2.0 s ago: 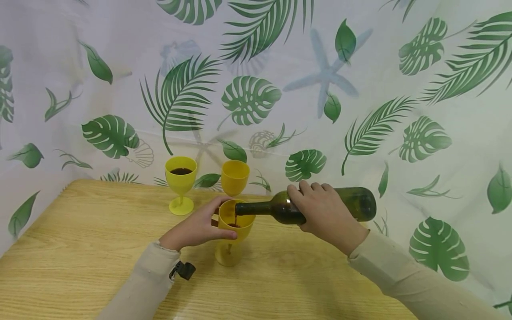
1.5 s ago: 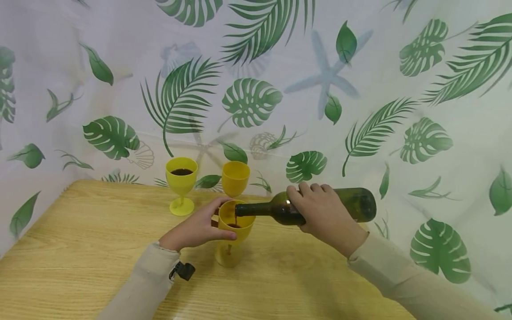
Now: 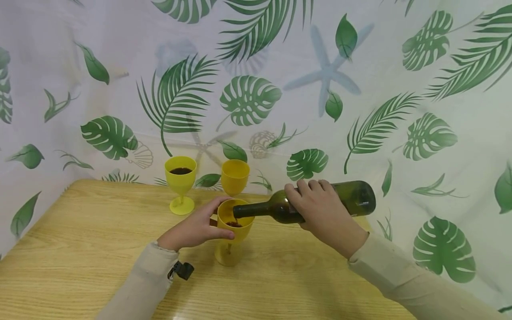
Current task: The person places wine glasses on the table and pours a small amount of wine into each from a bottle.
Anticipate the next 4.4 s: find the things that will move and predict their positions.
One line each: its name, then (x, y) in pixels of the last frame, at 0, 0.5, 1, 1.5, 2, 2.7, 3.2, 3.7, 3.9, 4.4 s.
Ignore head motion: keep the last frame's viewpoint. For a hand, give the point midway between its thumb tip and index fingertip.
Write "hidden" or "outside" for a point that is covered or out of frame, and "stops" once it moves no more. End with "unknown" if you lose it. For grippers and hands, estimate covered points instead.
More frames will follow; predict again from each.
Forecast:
right hand: (301, 206) (301, 206) (300, 206) (300, 205) (301, 205) (298, 196) (298, 196) (299, 192) stops

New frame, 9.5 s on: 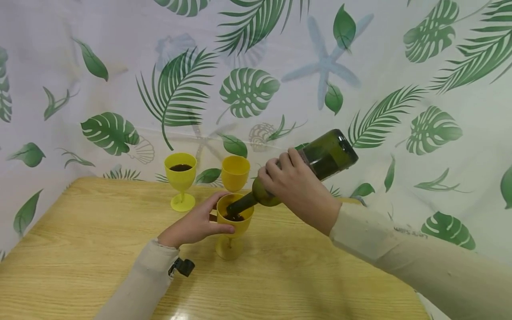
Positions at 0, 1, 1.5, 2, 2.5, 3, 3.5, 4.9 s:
dark green wine bottle: (294, 177) (296, 192) (293, 209) (292, 208) (309, 199) (325, 208) (334, 215) (340, 217)
right hand: (283, 177) (290, 193) (287, 207) (289, 203) (306, 196) (322, 199) (332, 203) (340, 207)

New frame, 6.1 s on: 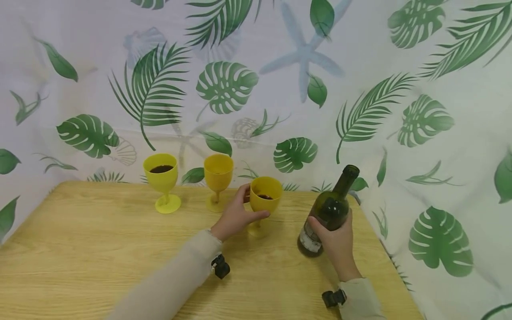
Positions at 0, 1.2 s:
golden yellow plastic wine glass: (263, 204) (274, 187)

